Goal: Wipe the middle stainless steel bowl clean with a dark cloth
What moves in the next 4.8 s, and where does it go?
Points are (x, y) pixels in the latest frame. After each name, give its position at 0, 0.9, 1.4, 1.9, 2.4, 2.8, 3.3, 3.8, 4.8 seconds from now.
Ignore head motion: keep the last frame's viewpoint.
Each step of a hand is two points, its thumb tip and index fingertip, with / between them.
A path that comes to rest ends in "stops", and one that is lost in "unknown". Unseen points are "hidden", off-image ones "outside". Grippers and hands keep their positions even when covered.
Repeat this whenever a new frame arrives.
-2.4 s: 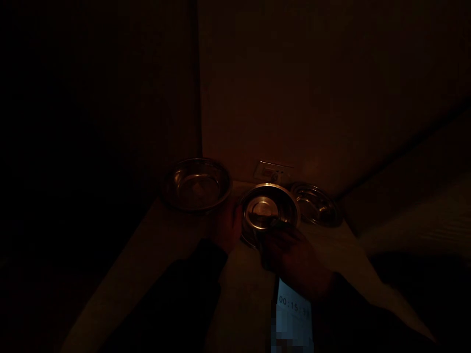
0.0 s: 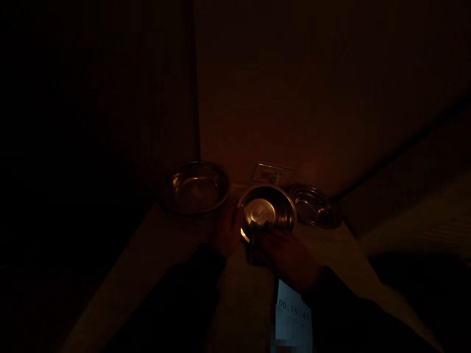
dark cloth: (258, 241) (247, 242) (267, 243) (244, 234) (256, 240) (246, 235) (253, 217) (261, 241) (255, 239)
left hand: (240, 208)/(244, 203) (236, 207)/(239, 200) (237, 207)/(239, 198) (235, 206)/(238, 198) (235, 205)/(237, 196) (237, 206)/(241, 197) stops
right hand: (256, 253)/(253, 238) (245, 243)/(244, 243) (265, 253)/(256, 247) (239, 243)/(236, 216) (253, 250)/(249, 238) (239, 244)/(238, 218) (249, 226)/(252, 206) (258, 254)/(247, 237) (254, 247)/(247, 234)

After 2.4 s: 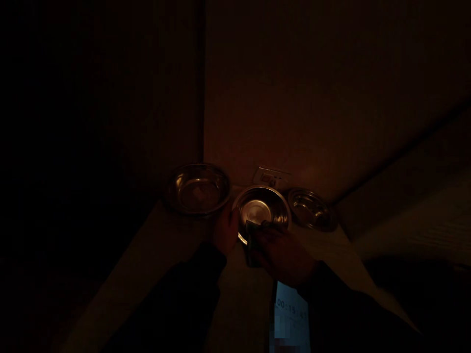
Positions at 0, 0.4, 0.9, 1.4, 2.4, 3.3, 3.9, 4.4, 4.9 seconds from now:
deep stainless steel bowl: (262, 216) (264, 217) (265, 218) (266, 218) (267, 213) (267, 215) (267, 213) (270, 214) (280, 217)
dark cloth: (255, 241) (247, 236) (254, 219) (260, 242) (255, 240) (256, 242) (255, 237) (272, 231) (279, 227)
left hand: (236, 207)/(238, 198) (238, 208)/(242, 199) (239, 210)/(243, 202) (240, 211)/(244, 201) (239, 208)/(244, 202) (238, 208)/(242, 200) (239, 207)/(241, 200) (246, 209)/(243, 201) (261, 216)/(254, 203)
right hand: (253, 250)/(249, 239) (239, 244)/(239, 220) (250, 227)/(252, 208) (257, 255)/(247, 238) (253, 247)/(247, 235) (254, 247)/(250, 242) (255, 246)/(250, 242) (273, 239)/(266, 232) (281, 236)/(275, 232)

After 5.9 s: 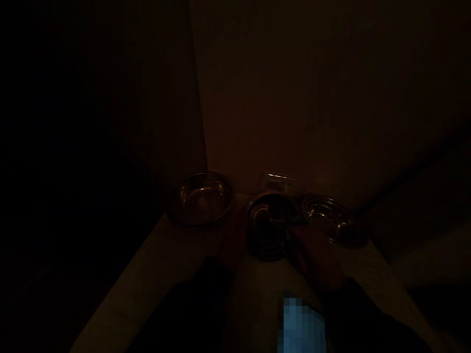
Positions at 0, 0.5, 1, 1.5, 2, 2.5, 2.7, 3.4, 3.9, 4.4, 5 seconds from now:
dark cloth: (290, 233) (311, 240) (312, 245) (282, 235) (279, 238) (275, 234) (272, 237) (271, 244) (256, 232) (257, 231) (259, 225)
left hand: (243, 212)/(252, 204) (245, 210)/(255, 205) (243, 211)/(251, 207) (245, 213)/(253, 204) (245, 213)/(255, 206) (245, 212)/(253, 204) (243, 212)/(253, 205) (248, 221)/(248, 210) (242, 220)/(245, 212) stops
right hand: (294, 240)/(283, 224) (320, 235)/(316, 219) (325, 230)/(319, 213) (286, 247)/(275, 231) (287, 245)/(273, 228) (284, 250)/(273, 238) (282, 254)/(269, 239) (275, 261)/(265, 246) (256, 244)/(247, 228) (257, 244)/(251, 227) (260, 236)/(256, 219)

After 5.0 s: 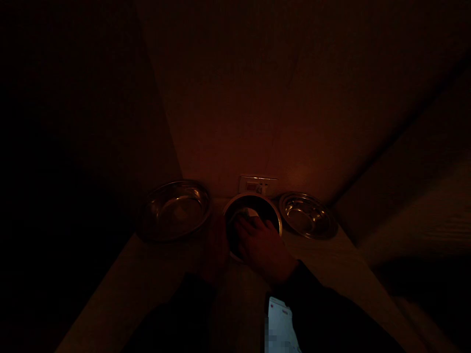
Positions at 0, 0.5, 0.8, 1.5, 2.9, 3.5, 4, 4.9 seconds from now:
dark cloth: (238, 230) (238, 232) (250, 238) (237, 232) (242, 247) (242, 230) (242, 246) (251, 247)
right hand: (240, 242)/(235, 225) (242, 243)/(239, 225) (249, 249)/(246, 238) (242, 241)/(235, 225) (245, 252)/(233, 250) (249, 235)/(238, 220) (247, 253)/(235, 252) (259, 256)/(250, 259)

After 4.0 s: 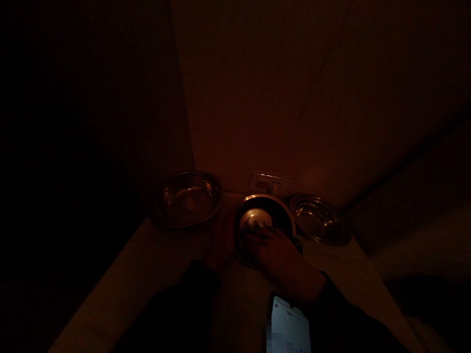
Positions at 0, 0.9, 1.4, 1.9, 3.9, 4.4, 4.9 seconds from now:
deep stainless steel bowl: (265, 229) (266, 231) (266, 232) (266, 232) (261, 225) (261, 224) (255, 215)
dark cloth: (251, 243) (261, 245) (255, 245) (257, 244) (247, 247) (251, 246) (245, 241)
right hand: (256, 251)/(243, 249) (268, 256)/(258, 258) (260, 253)/(246, 249) (266, 255)/(251, 254) (249, 262)/(240, 260) (252, 262)/(245, 258) (249, 254)/(238, 236)

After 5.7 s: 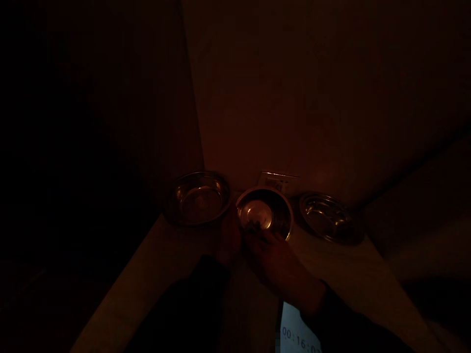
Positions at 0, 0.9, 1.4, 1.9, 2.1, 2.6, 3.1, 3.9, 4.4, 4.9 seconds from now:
right hand: (253, 253)/(243, 239) (260, 259)/(250, 249) (249, 255)/(241, 239) (247, 253)/(238, 237) (244, 250)/(236, 236) (258, 251)/(248, 243) (252, 251)/(242, 241) (252, 251)/(240, 239) (259, 252)/(252, 247) (253, 249)/(239, 233)

